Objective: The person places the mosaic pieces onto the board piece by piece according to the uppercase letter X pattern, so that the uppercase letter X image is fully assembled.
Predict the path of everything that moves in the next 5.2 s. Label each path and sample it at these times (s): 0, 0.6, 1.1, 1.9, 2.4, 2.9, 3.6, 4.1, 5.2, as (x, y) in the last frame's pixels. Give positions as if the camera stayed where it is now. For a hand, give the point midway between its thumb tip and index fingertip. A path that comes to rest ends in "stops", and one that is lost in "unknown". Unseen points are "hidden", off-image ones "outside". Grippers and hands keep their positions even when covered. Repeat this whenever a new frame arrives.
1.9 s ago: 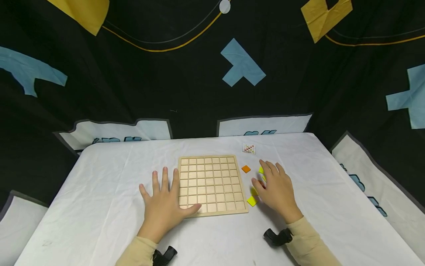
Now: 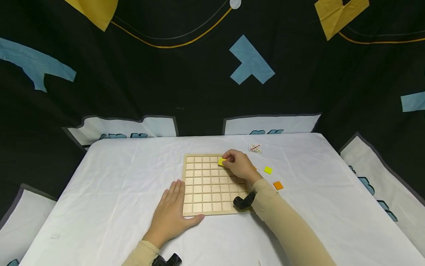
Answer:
yellow square tile: (221, 161) (200, 164) stops
yellow square tile: (268, 170) (268, 170) (268, 170) (268, 170) (268, 170) (268, 170) (261, 167) (222, 171) (205, 173)
right hand: (217, 160) (196, 161) (194, 163) (195, 166) (216, 165) (253, 167) (253, 168) (215, 171) (199, 173)

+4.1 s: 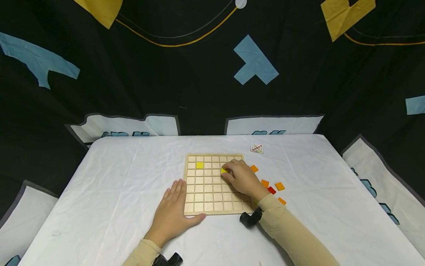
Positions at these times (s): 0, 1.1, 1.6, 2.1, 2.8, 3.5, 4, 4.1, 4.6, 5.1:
yellow square tile: (224, 171) (206, 172) stops
red square tile: (272, 190) (272, 190) (272, 190) (271, 190) (271, 190) (258, 179) (225, 180) (221, 179) (216, 179) (216, 179)
right hand: (217, 171) (200, 172) (220, 175) (257, 182) (263, 191) (250, 179) (218, 179) (215, 179) (210, 178) (211, 178)

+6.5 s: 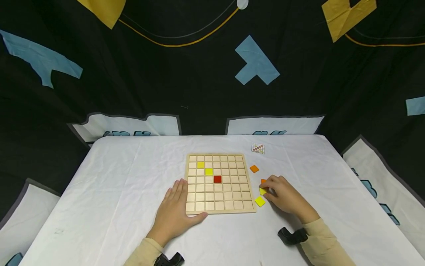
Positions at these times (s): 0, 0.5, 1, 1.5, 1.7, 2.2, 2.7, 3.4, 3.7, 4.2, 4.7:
yellow square tile: (262, 191) (260, 184) (233, 185) (226, 187) stops
yellow square tile: (260, 201) (260, 201) hidden hidden hidden hidden (259, 201) (257, 194) (243, 195) (238, 195) (237, 195)
right hand: (256, 191) (252, 186) (227, 185) (220, 185) (220, 186) (231, 179) (251, 200) (250, 194) (238, 194) (231, 195) (232, 195)

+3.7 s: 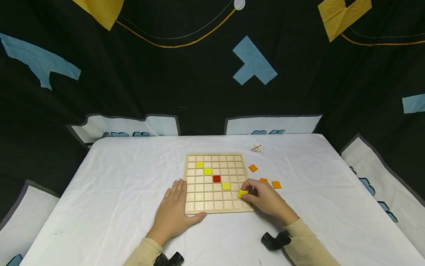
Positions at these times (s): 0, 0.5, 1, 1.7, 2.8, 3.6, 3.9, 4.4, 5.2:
orange square tile: (253, 168) (253, 168) (253, 168) (253, 168) (232, 163) stops
orange square tile: (264, 180) (264, 180) (264, 180) (264, 180) (264, 180) (264, 180) (264, 180) (263, 180) (251, 172)
right hand: (237, 193) (230, 194) (231, 195) (247, 168) (225, 162) (226, 160) (238, 158) (256, 177) (244, 172)

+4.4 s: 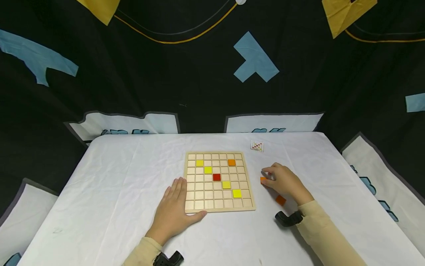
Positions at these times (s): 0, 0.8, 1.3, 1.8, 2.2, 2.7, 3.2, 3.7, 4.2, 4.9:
orange square tile: (264, 180) (251, 171) (229, 170) (225, 169) stops
orange square tile: (277, 183) (277, 183) (277, 183) (277, 183) (277, 183) (277, 183) (277, 184) (277, 184) (276, 183) (235, 178)
right hand: (256, 176) (244, 171) (223, 169) (219, 169) (218, 168) (219, 167) (252, 172) (270, 182) (268, 183) (228, 178)

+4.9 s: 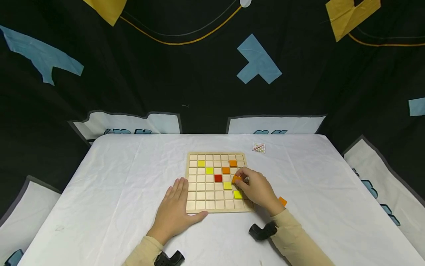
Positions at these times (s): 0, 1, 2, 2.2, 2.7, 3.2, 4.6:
orange square tile: (236, 179) (210, 186) stops
orange square tile: (283, 201) (283, 201) (283, 201) (283, 201) (282, 202) (282, 203) (228, 190)
right hand: (230, 179) (205, 185) (204, 185) (210, 186) (246, 190) (272, 202) (222, 189)

